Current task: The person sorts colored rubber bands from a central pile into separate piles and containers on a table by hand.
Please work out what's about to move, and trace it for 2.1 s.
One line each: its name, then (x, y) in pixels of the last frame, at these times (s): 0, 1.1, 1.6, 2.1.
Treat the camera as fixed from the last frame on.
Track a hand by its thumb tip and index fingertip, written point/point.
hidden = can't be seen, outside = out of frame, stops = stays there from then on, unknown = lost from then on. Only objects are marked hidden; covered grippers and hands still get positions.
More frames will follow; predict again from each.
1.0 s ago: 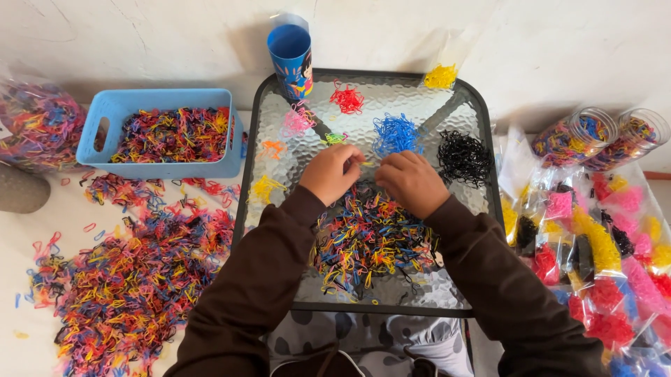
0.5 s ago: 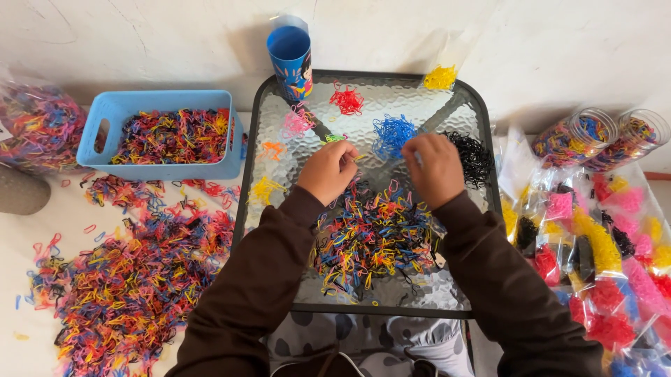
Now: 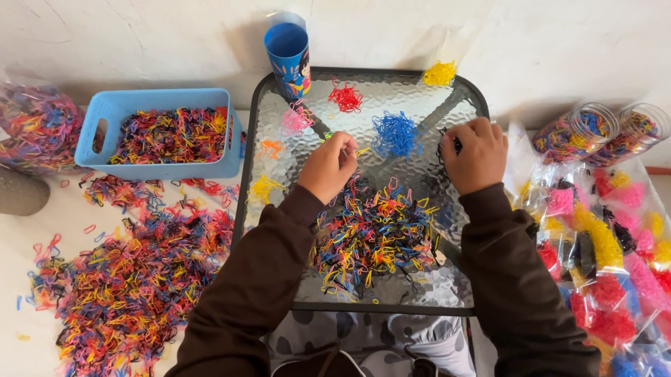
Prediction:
pink rubber band: hidden hidden (353, 175) (368, 159)
left hand: (352, 160)/(354, 149) (320, 177)/(325, 172) (350, 177)/(347, 172) (368, 166)/(366, 154)
right hand: (449, 137)/(453, 138) (396, 158)/(392, 153) (376, 179)/(371, 173) (374, 172)/(370, 154)

